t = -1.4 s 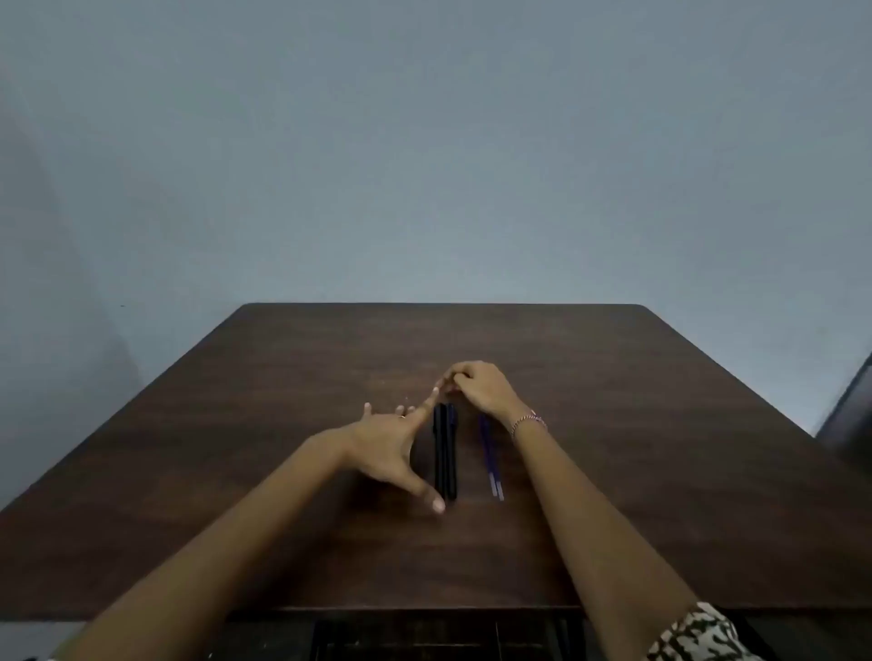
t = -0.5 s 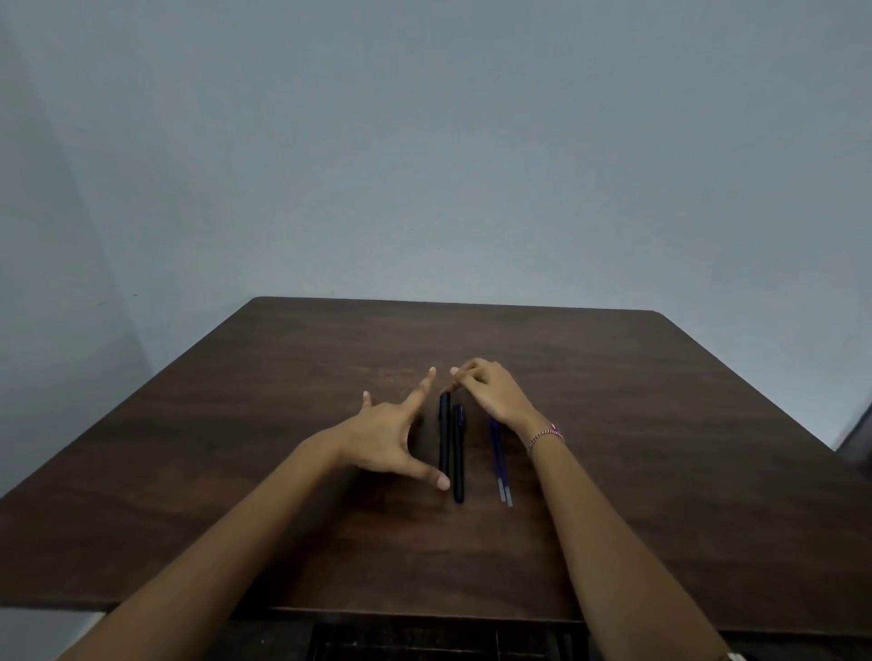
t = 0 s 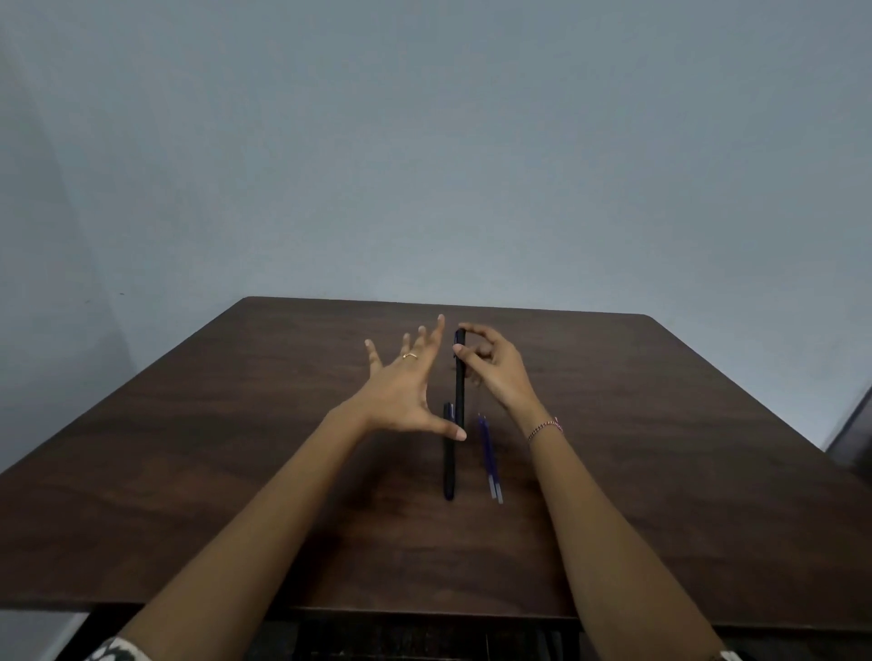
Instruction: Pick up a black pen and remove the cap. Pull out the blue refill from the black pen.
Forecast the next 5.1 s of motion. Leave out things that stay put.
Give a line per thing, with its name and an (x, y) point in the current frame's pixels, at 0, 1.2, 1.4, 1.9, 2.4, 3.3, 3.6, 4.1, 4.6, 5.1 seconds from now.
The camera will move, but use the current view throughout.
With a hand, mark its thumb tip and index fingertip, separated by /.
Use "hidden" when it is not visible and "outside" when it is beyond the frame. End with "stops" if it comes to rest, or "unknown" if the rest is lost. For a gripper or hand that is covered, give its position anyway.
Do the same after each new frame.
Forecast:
black pen barrel: (461, 393) (463, 373) (458, 371) (447, 370) (441, 371) (433, 376) (434, 373) (436, 384) (457, 358) (462, 354)
black pen cap: (461, 342) (453, 313) (449, 309) (445, 305) (440, 305) (425, 297) (423, 303) (386, 315) (396, 358) (406, 397)
black and blue pen tip section: hidden hidden hidden hidden hidden hidden hidden (422, 331) (465, 299) (472, 295)
left hand: (470, 432)/(439, 311) (454, 315)/(467, 314) (447, 308)/(471, 311) (447, 308)/(462, 317) (441, 306)/(456, 317) (431, 300)/(446, 309) (420, 306)/(443, 302) (396, 310)/(392, 314) (420, 378)/(396, 381) (420, 378)/(394, 383)
right hand: (455, 347)/(458, 329) (458, 335)/(450, 347) (454, 337)/(444, 348) (444, 338)/(435, 346) (439, 338)/(432, 349) (427, 351)/(425, 367) (430, 354)/(420, 366) (426, 363)/(421, 376) (454, 334)/(448, 344) (461, 330)/(454, 339)

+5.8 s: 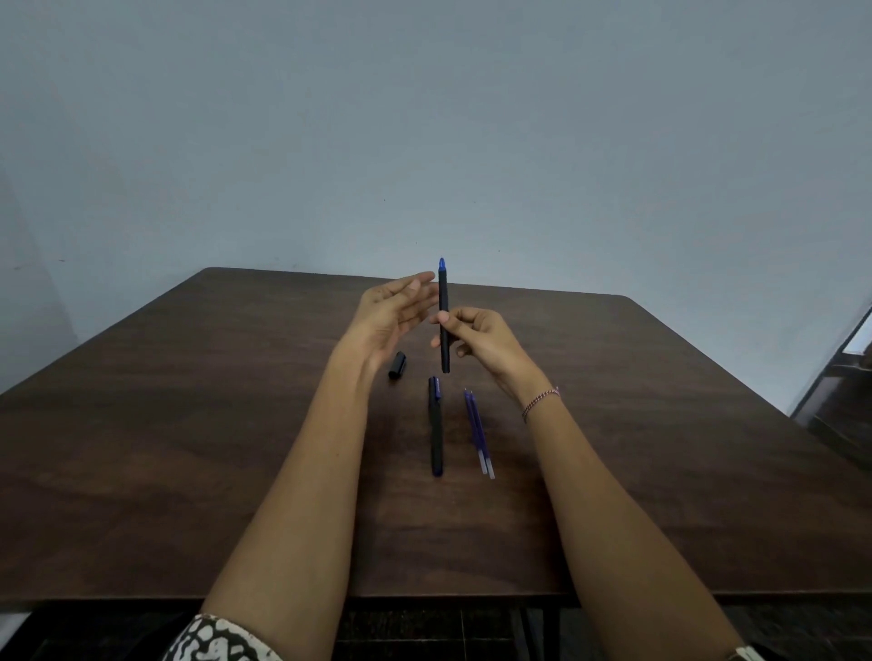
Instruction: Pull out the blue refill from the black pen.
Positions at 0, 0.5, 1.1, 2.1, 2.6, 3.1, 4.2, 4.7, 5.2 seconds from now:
right hand: (438, 312)/(429, 319) (427, 325)/(421, 331) (426, 326)/(423, 330) stops

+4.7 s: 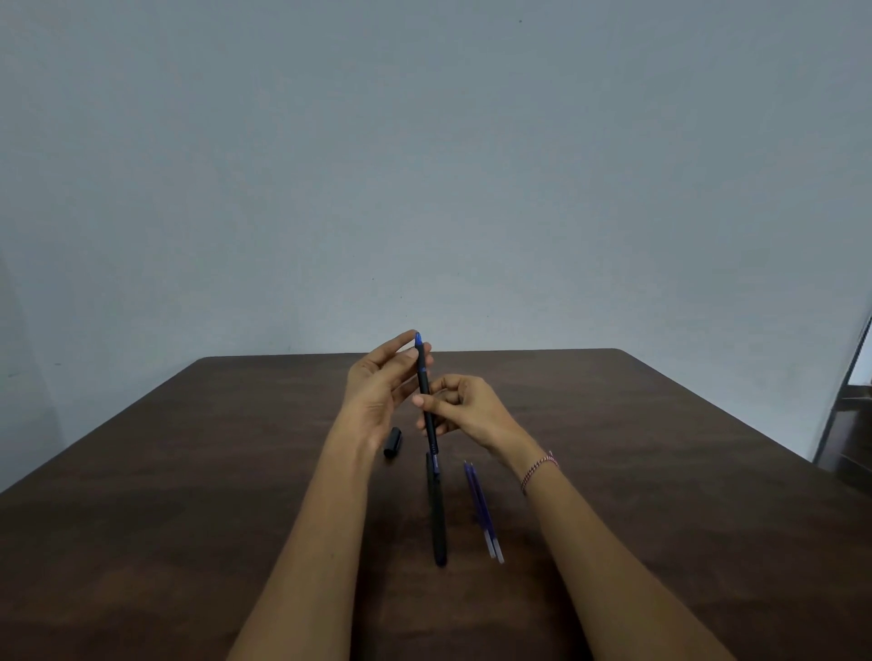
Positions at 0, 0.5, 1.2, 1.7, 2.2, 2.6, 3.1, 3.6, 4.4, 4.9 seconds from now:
black pen barrel: (428, 413) (429, 414) (429, 413) (428, 415) (427, 414) (425, 421) (422, 428) (421, 433) (424, 423) (427, 407)
black and blue pen tip section: (420, 350) (419, 352) (417, 352) (415, 356) (412, 358) (402, 357) (382, 349) (372, 345) (360, 359) (362, 442)
blue refill: hidden hidden hidden hidden hidden hidden (403, 376) (398, 376) (408, 365) (420, 347)
left hand: (415, 355)/(417, 335) (416, 353)/(423, 340) (416, 352)/(423, 340) (411, 345)/(423, 342) (422, 356)/(418, 340) (412, 347)/(406, 336) (391, 338)/(381, 332) (378, 335)/(370, 329) (364, 347)/(352, 338) (368, 419)/(354, 420)
right hand: (412, 399)/(415, 398) (411, 399)/(416, 399) (411, 400)/(416, 399) (409, 402)/(414, 401) (409, 401)/(414, 400) (407, 408)/(414, 408) (402, 416)/(410, 417) (401, 421)/(409, 422) (405, 411)/(414, 409) (412, 394)/(419, 393)

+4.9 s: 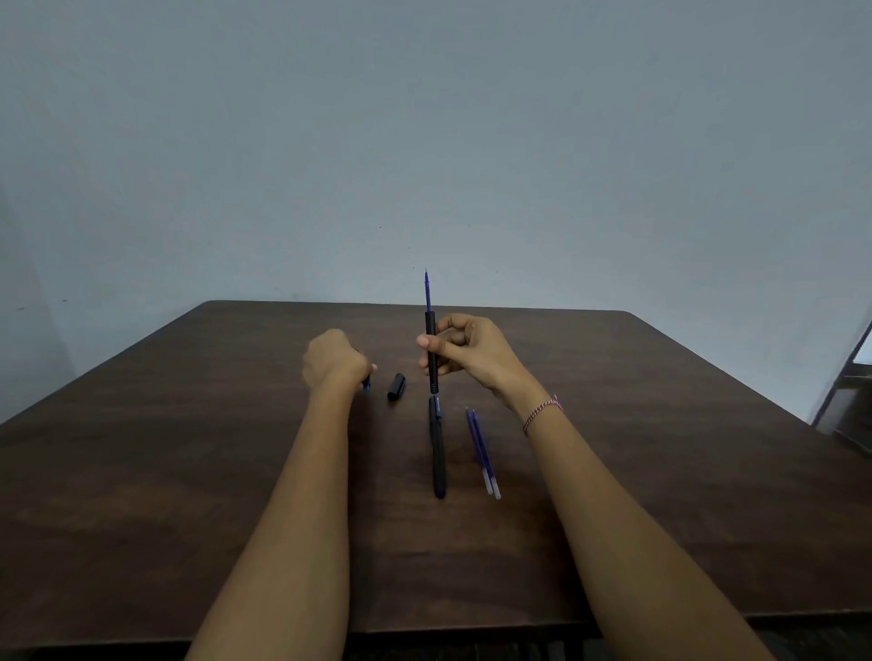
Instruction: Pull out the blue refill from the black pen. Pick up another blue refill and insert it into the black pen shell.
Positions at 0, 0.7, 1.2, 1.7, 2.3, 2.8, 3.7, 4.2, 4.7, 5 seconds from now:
black pen barrel: (432, 352) (434, 350) (433, 357) (433, 361) (427, 373) (426, 379) (433, 358) (432, 357) (438, 346) (449, 333)
blue refill: (428, 292) (431, 290) (424, 297) (422, 304) (402, 305) (377, 300) (280, 417) (280, 441) stops
left hand: (373, 364)/(359, 364) (365, 358)/(338, 366) (420, 311)/(419, 315) (426, 316)/(422, 320) (402, 299)/(398, 303) (367, 282)/(366, 286) (290, 393)/(283, 396) (285, 425)/(272, 419) (341, 334)/(333, 341) (444, 342)/(436, 332)
right hand: (418, 338)/(424, 337) (418, 334)/(427, 337) (419, 341)/(423, 342) (415, 346)/(420, 348) (409, 358)/(416, 364) (408, 366)/(415, 373) (419, 343)/(422, 348) (419, 342)/(422, 348) (425, 331)/(434, 335) (437, 321)/(452, 332)

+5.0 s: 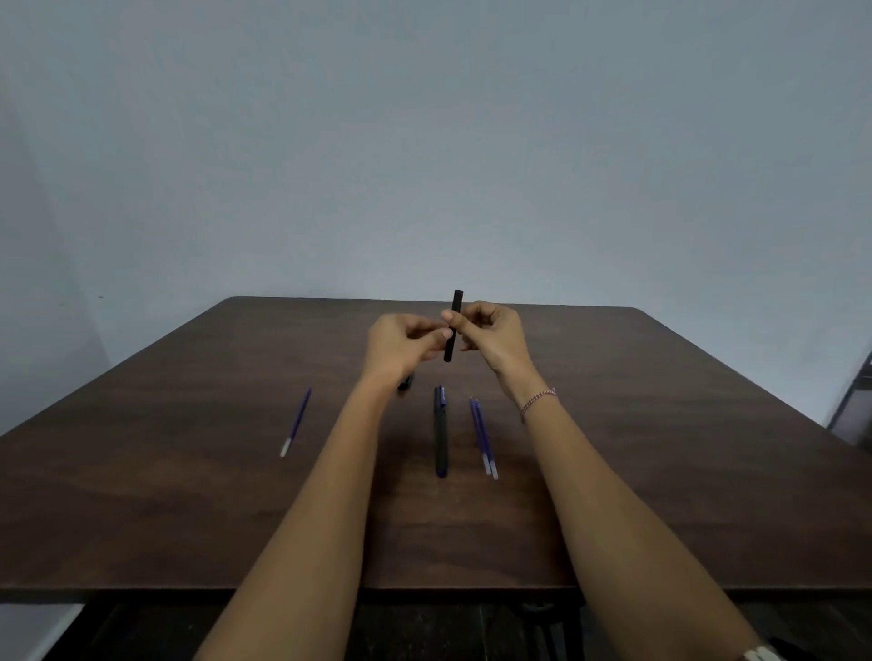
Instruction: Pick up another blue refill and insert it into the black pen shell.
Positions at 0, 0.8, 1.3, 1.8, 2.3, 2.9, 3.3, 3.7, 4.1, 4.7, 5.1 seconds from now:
black pen barrel: (452, 326) (426, 335) (424, 333) (422, 332) (426, 339) (432, 346) (431, 349) (429, 347) (427, 345) (361, 325) (346, 325)
blue refill: (486, 439) (486, 439) (496, 437) (525, 441) (516, 413) (492, 284) (486, 286) (455, 306) (453, 310) (368, 282) (345, 281)
left hand: (448, 334)/(441, 325) (430, 338)/(420, 332) (427, 335)/(419, 330) (426, 334)/(417, 328) (431, 342)/(422, 335) (439, 355)/(429, 343) (439, 357)/(432, 345) (437, 354)/(431, 342) (431, 352)/(429, 341) (365, 331)/(355, 326) (345, 331)/(337, 327)
right hand: (441, 314)/(455, 324) (474, 395)/(491, 393) (495, 406)/(493, 397) (500, 409)/(525, 410) (507, 370)/(517, 378) (526, 259)/(526, 266) (515, 263)/(516, 270) (462, 297)/(464, 304) (455, 304)/(461, 314) (444, 308)/(443, 311) (366, 346)/(372, 346)

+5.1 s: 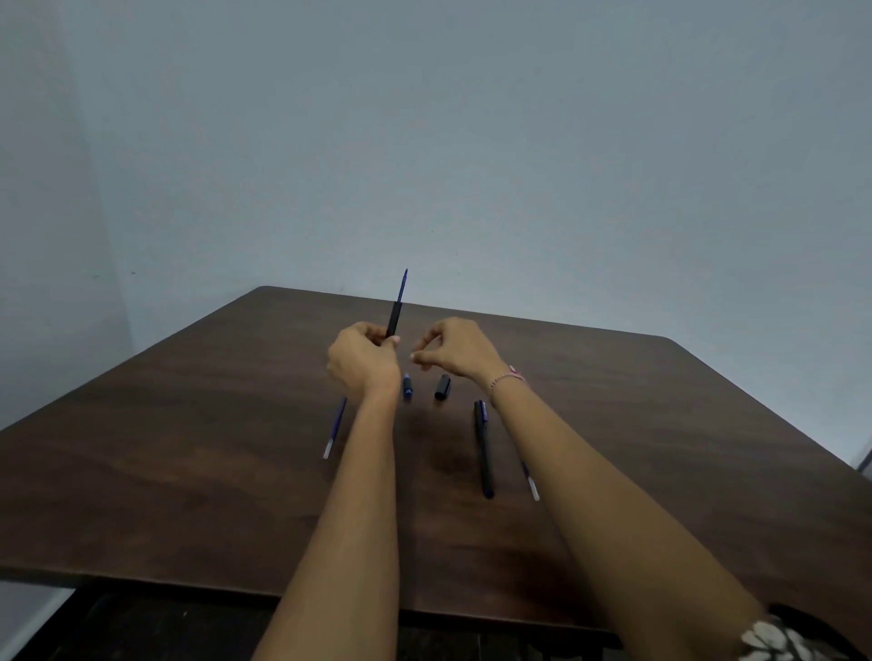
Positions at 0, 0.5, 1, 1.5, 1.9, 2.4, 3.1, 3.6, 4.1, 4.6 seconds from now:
black pen barrel: (392, 330) (394, 331) (429, 342) (480, 376) (481, 378) (481, 378) (477, 371) stops
black and blue pen tip section: (407, 386) (414, 387) (490, 319) (546, 295) (536, 296) (534, 298) (508, 320) stops
blue refill: (402, 286) (402, 287) (430, 289) (507, 328) (510, 330) (510, 330) hidden hidden hidden hidden
left hand: (391, 335)/(383, 331) (395, 336)/(385, 330) (436, 344)/(425, 339) (488, 382)/(477, 374) (489, 385)/(478, 376) (490, 384)/(479, 375) (485, 375)/(475, 366) stops
right hand: (410, 353)/(415, 353) (414, 374)/(418, 360) (489, 309)/(488, 302) (551, 292)/(563, 283) (543, 294)/(549, 282) (539, 294)/(546, 282) (509, 310)/(508, 299) (511, 313)/(509, 303) (518, 305)/(508, 295) (515, 309)/(510, 290)

